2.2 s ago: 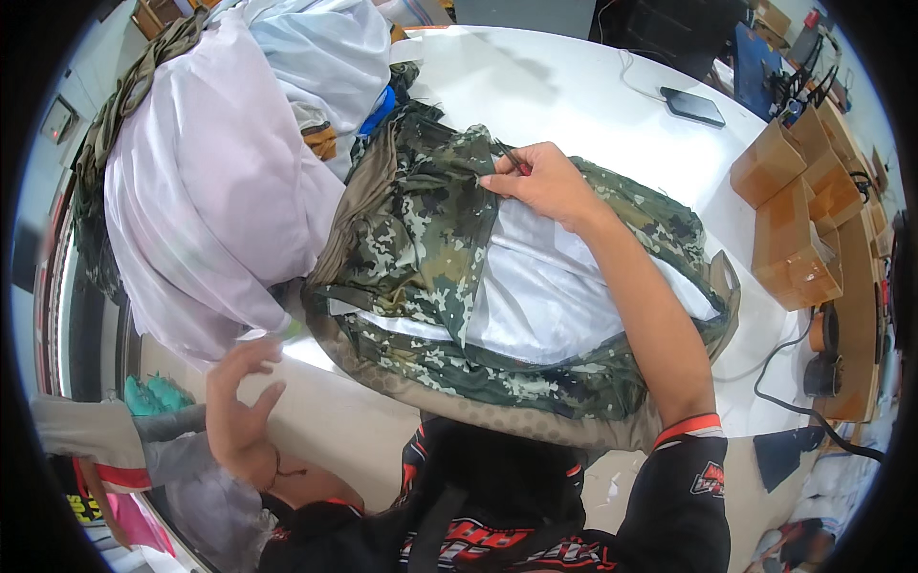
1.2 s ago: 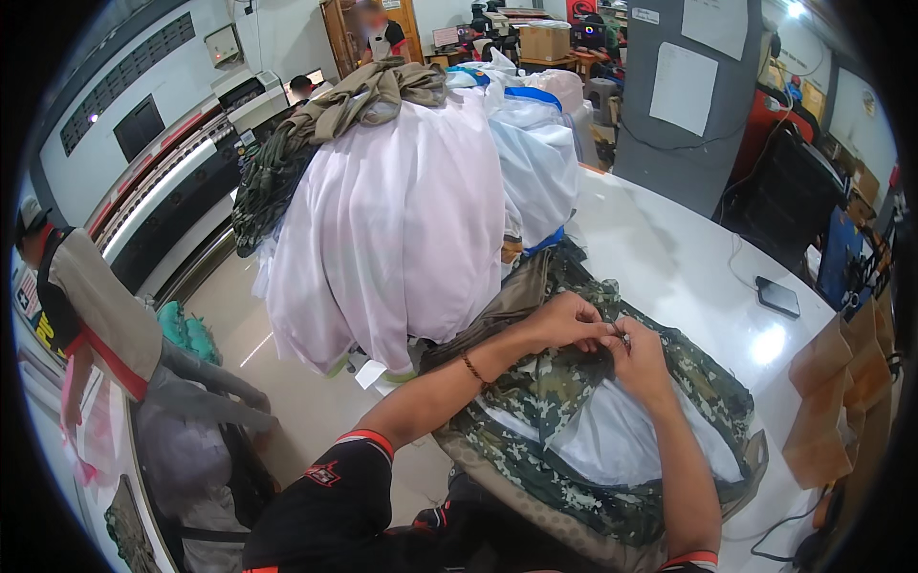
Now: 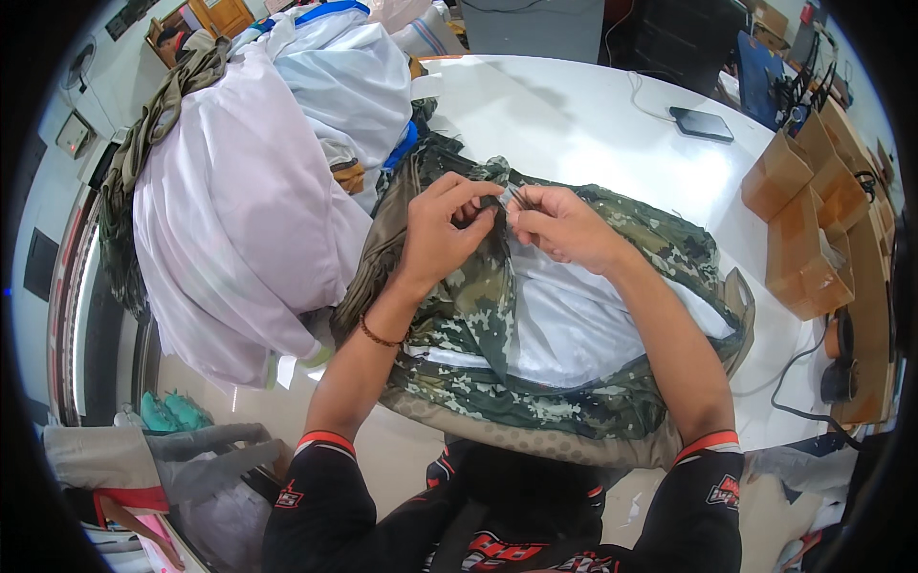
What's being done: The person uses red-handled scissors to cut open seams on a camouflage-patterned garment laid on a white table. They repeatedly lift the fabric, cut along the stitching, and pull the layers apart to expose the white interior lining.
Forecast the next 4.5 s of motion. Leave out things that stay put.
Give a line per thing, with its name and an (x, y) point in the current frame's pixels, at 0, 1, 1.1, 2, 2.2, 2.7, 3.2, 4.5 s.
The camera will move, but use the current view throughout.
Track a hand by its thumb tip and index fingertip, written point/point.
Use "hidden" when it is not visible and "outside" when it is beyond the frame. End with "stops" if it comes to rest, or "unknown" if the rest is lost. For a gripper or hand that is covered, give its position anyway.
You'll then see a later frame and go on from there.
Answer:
red-handled thread snips: (519, 199) (532, 230) (533, 229) (527, 226) (535, 219) (527, 230) (525, 230) (550, 182)
left hand: (489, 213)/(498, 190) (491, 212)/(494, 204) (490, 213)/(495, 206) (480, 196)/(476, 192) (478, 193)/(473, 188) (486, 200)/(478, 196) (489, 206)/(483, 200) (306, 410)/(311, 388)
right hand: (513, 219)/(511, 224) (518, 195)/(522, 246) (516, 194)/(521, 246) (516, 189)/(519, 242) (524, 175)/(515, 227) (516, 192)/(510, 237) (514, 192)/(514, 233) (528, 189)/(534, 206)

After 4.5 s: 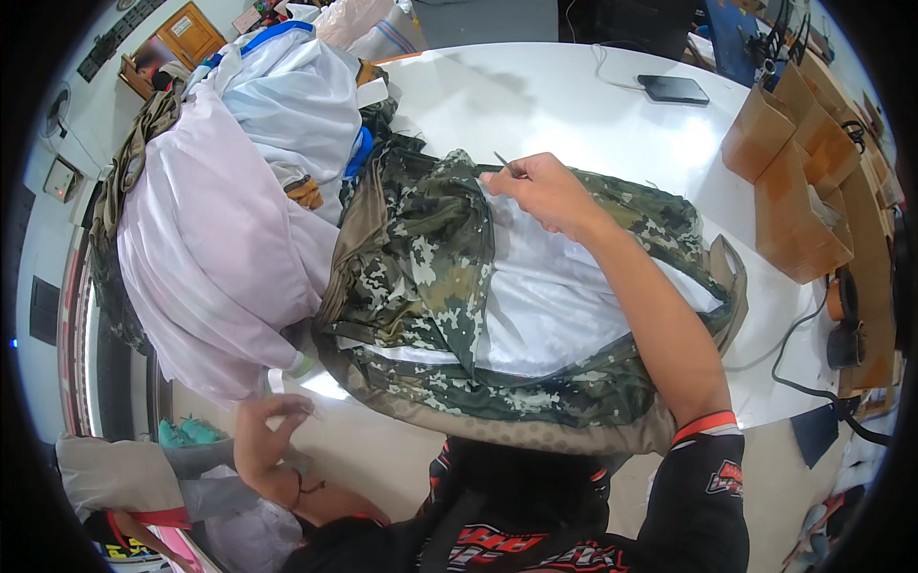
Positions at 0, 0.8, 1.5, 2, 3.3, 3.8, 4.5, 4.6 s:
red-handled thread snips: (511, 168) (506, 165) (506, 177) (501, 193) (517, 163) (635, 41) (742, 281) (750, 283)
camouflage garment with white lining: (516, 286) (532, 284) (529, 290) (527, 292) (519, 291) (519, 291) (547, 298) (543, 305)
left hand: (301, 417)/(303, 396) (466, 198)/(457, 186) (463, 205)/(467, 195) (470, 212)/(469, 201) (440, 203)/(439, 201) (301, 397)/(294, 372) (417, 179)/(419, 163) (358, 195)/(377, 172)
right hand: (488, 177)/(498, 193) (490, 173)/(485, 190) (487, 191)/(489, 200) (476, 199)/(481, 213) (500, 168)/(515, 172) (596, 51)/(596, 60) (720, 292)/(731, 285) (727, 303)/(732, 290)

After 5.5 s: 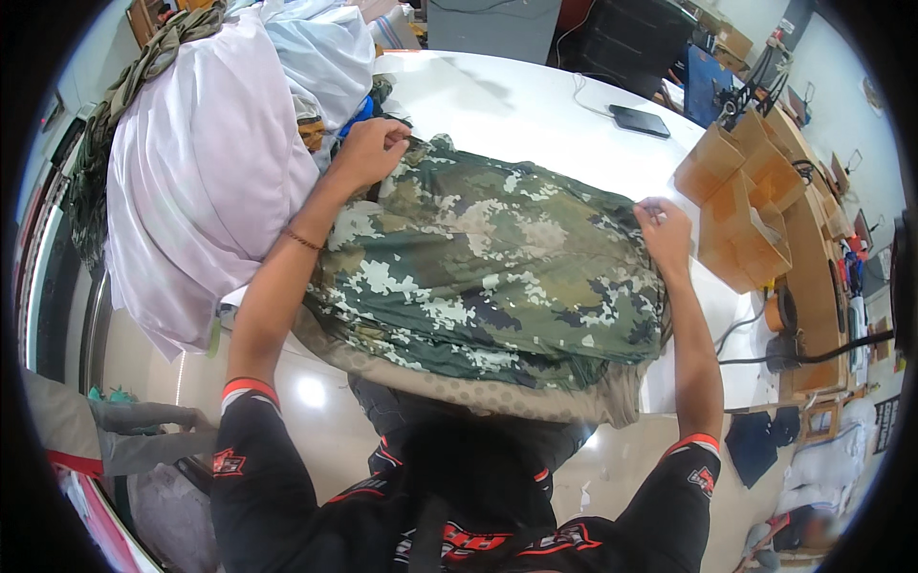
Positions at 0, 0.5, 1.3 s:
red-handled thread snips: (654, 215) (629, 252) (613, 256)
camouflage garment with white lining: (488, 265) (510, 267) (499, 267)
left hand: (409, 145)/(410, 130) (471, 196)/(483, 171) (571, 264)/(571, 248)
right hand: (638, 209)/(643, 203) (599, 260)/(600, 214) (595, 259)/(584, 220)

